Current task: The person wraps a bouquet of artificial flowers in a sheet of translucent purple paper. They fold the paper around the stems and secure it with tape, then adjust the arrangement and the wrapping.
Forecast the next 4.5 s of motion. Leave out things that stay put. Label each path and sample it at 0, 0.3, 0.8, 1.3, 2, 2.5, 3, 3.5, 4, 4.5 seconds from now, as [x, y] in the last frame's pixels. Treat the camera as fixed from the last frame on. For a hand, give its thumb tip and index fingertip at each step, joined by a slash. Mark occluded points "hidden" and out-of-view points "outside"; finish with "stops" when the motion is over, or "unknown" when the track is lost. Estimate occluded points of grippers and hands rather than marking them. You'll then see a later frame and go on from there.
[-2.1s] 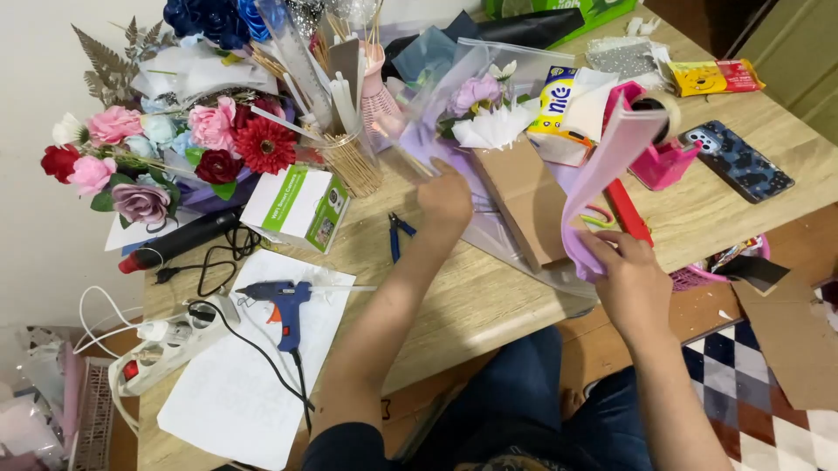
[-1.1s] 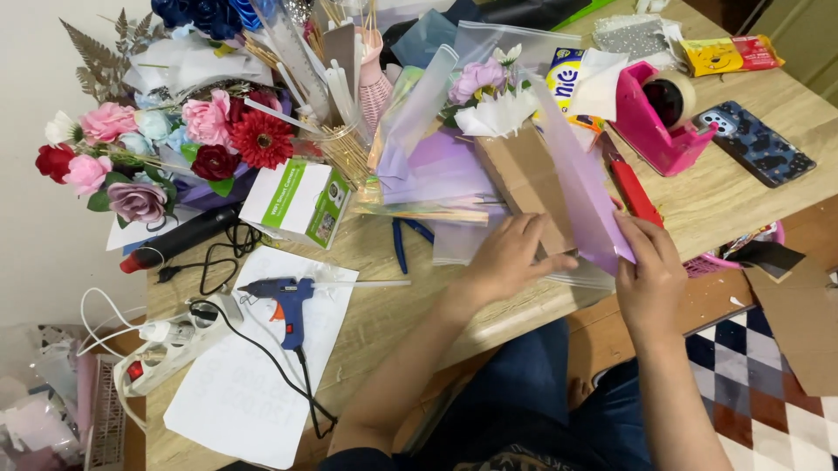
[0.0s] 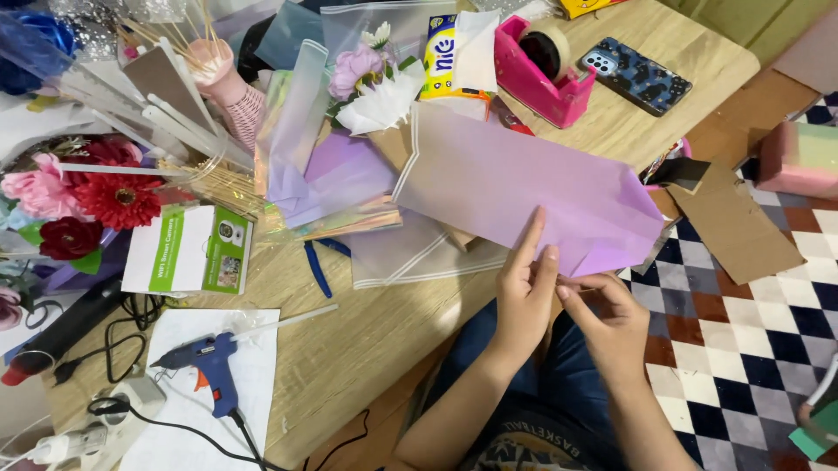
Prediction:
translucent purple wrapping sheet: [524, 190] [520, 206] [511, 203] [509, 199] [442, 186] [401, 195] [383, 213] [372, 224] [378, 245] [391, 260]
left hand: [549, 253]/[537, 209] [554, 269]/[532, 220] [550, 273]/[528, 221] [556, 275]/[537, 221] [494, 279]/[489, 229] [438, 285]/[441, 250] [414, 300]/[419, 265] [395, 298]/[387, 260] [401, 310]/[373, 266] [469, 316]/[445, 283]
right hand: [557, 288]/[567, 278] [568, 281]/[572, 278] [582, 274]/[585, 281] [594, 262]/[606, 282] [682, 247]/[681, 249] [567, 265]/[560, 255] [539, 265]/[519, 264] [497, 285]/[493, 273] [448, 281]/[462, 263] [462, 294]/[459, 291]

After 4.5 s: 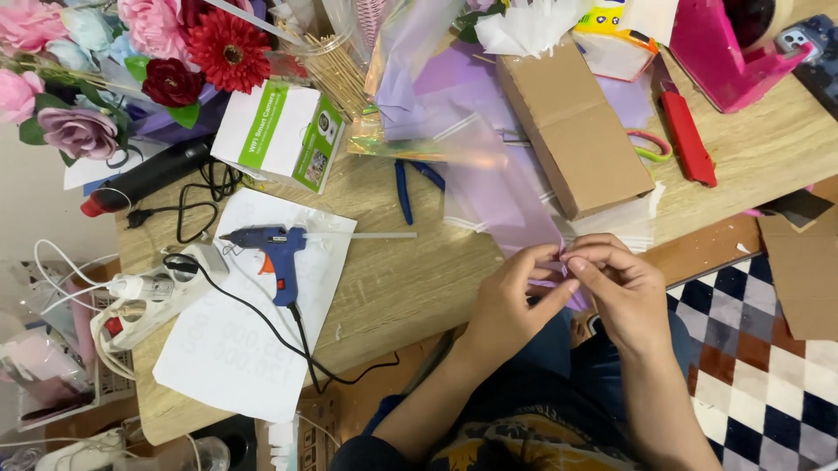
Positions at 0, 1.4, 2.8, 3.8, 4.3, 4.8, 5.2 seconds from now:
translucent purple wrapping sheet: [504, 203] [488, 180] [489, 154] [507, 146] stops
left hand: [577, 285]/[558, 244] [548, 260]/[541, 243] [580, 262]/[572, 229] [373, 209]/[376, 209] [309, 212]/[317, 216] [336, 210]/[322, 189] [550, 248]/[542, 214]
right hand: [570, 261]/[566, 256] [563, 257]/[562, 253] [593, 251]/[613, 213] [632, 246]/[635, 254] [650, 235]/[643, 245] [643, 218]/[667, 198] [650, 197]/[647, 193]

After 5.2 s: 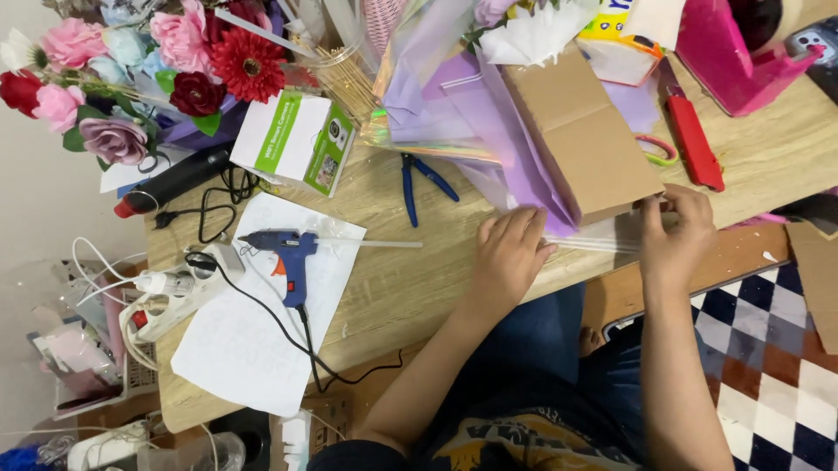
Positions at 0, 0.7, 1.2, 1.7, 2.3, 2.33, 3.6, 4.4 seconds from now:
translucent purple wrapping sheet: [513, 150] [522, 166] [574, 139] [572, 153] [603, 160] [604, 160] [555, 155] [493, 144]
left hand: [553, 249]/[545, 215] [596, 303]/[558, 230] [562, 256]/[553, 224] [557, 246]/[538, 211] [575, 260]/[594, 228] [577, 261]/[590, 226] [568, 265]/[564, 228] [490, 211]/[530, 181]
right hand: [657, 199]/[653, 195] [577, 279]/[589, 255] [578, 270]/[579, 267] [574, 274]/[580, 266] [588, 276]/[589, 275] [589, 275]/[589, 275] [654, 259]/[648, 260] [679, 258]/[681, 262]

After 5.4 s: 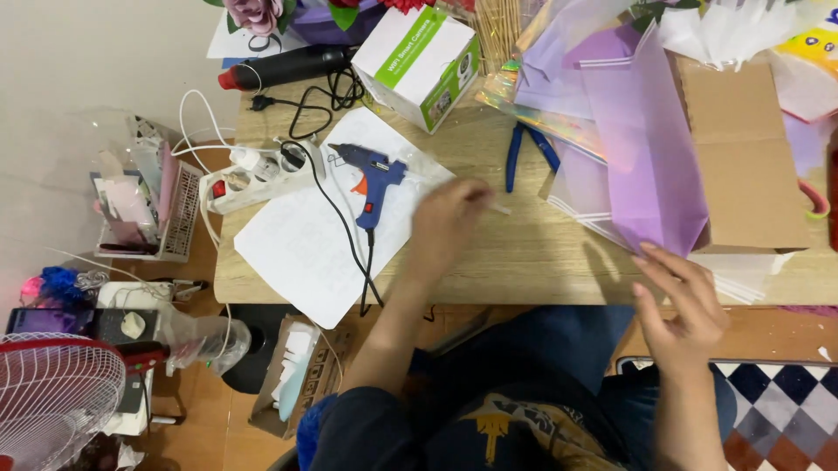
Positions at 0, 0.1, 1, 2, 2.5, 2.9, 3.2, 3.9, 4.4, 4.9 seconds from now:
translucent purple wrapping sheet: [644, 150] [644, 150] [644, 150] [689, 177] [814, 153] outside outside [801, 169] outside outside
artificial flower bouquet in cardboard base: [731, 105] [731, 105] [727, 101] [752, 305] [739, 338] [698, 357] [714, 358] [702, 341] [723, 406] [721, 389]
left hand: [488, 200]/[494, 194] [431, 165]/[431, 164] [518, 162]/[527, 151] [636, 249]/[664, 227] [707, 270]/[748, 227] [716, 300]/[739, 265] [727, 303]/[750, 262] [689, 377]/[659, 297] [684, 412]/[694, 321] [678, 384]/[701, 312]
right hand: [635, 277]/[638, 263] [677, 276]/[676, 264] [738, 150]/[790, 148] [723, 369]/[743, 338] [718, 380]/[746, 341] [681, 399]/[759, 359] [693, 393]/[768, 364] [688, 382]/[737, 357] [666, 409]/[724, 393] [678, 385]/[732, 371]

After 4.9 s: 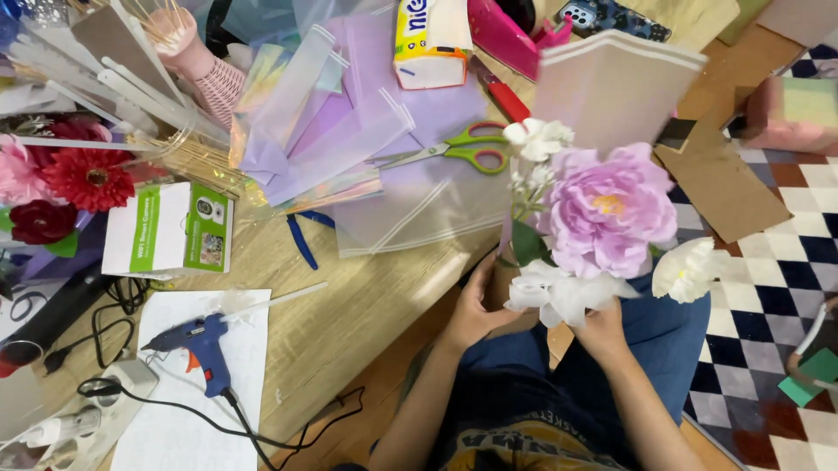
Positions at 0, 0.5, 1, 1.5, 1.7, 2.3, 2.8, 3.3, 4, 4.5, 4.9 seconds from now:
translucent purple wrapping sheet: [609, 111] [583, 92] [606, 96] [592, 86] [601, 89] [578, 85] [586, 89] [572, 97] [594, 96] [598, 94] [639, 103]
artificial flower bouquet in cardboard base: [570, 285] [561, 267] [556, 262] [558, 264] [558, 270] [553, 258] [557, 259] [553, 262] [560, 263] [562, 260] [570, 272]
left hand: [528, 313]/[500, 250] [533, 289]/[505, 228] [525, 283]/[495, 230] [534, 285]/[505, 230] [532, 291]/[502, 232] [530, 289]/[504, 240] [541, 287]/[515, 244] [540, 282]/[517, 239] [547, 286]/[523, 241] [546, 278]/[511, 226] [549, 277]/[522, 224]
right hand: [550, 304]/[572, 264] [559, 295]/[578, 263] [563, 277]/[581, 250] [573, 290]/[589, 264] [573, 301]/[588, 276] [569, 281]/[589, 245] [573, 282]/[586, 242] [576, 287]/[594, 246] [576, 282]/[598, 240] [572, 284]/[604, 240] [584, 297]/[617, 253]

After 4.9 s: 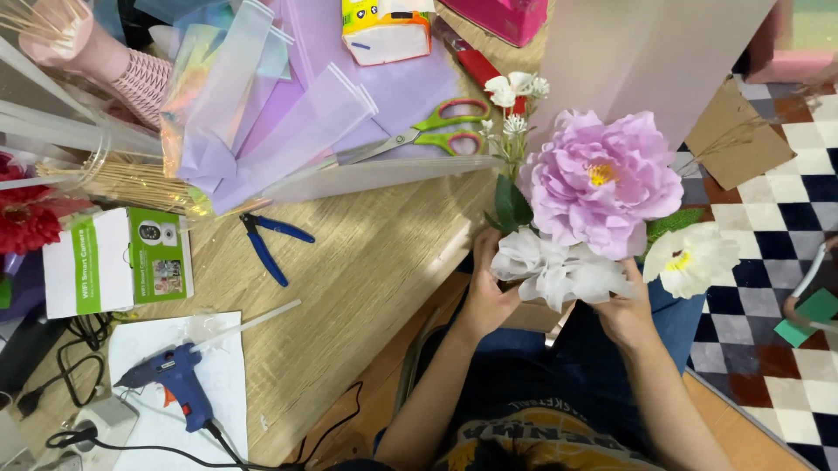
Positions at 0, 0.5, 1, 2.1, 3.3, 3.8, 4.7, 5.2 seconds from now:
translucent purple wrapping sheet: [635, 72] [631, 61] [671, 69] [618, 56] [638, 48] [629, 39] [653, 43] [705, 42]
artificial flower bouquet in cardboard base: [563, 268] [571, 270] [586, 269] [571, 257] [574, 245] [568, 236] [578, 238] [607, 234]
left hand: [540, 282]/[507, 225] [547, 301]/[508, 227] [565, 298]/[543, 229] [549, 267]/[538, 221] [565, 261]/[542, 213] [562, 247]/[524, 198] [604, 265]/[536, 196] [627, 281]/[523, 192]
right hand: [579, 288]/[613, 238] [580, 290]/[590, 259] [598, 296]/[614, 258] [588, 276]/[622, 221] [585, 265]/[621, 222] [583, 258]/[612, 218] [587, 265]/[606, 239] [604, 260]/[662, 227]

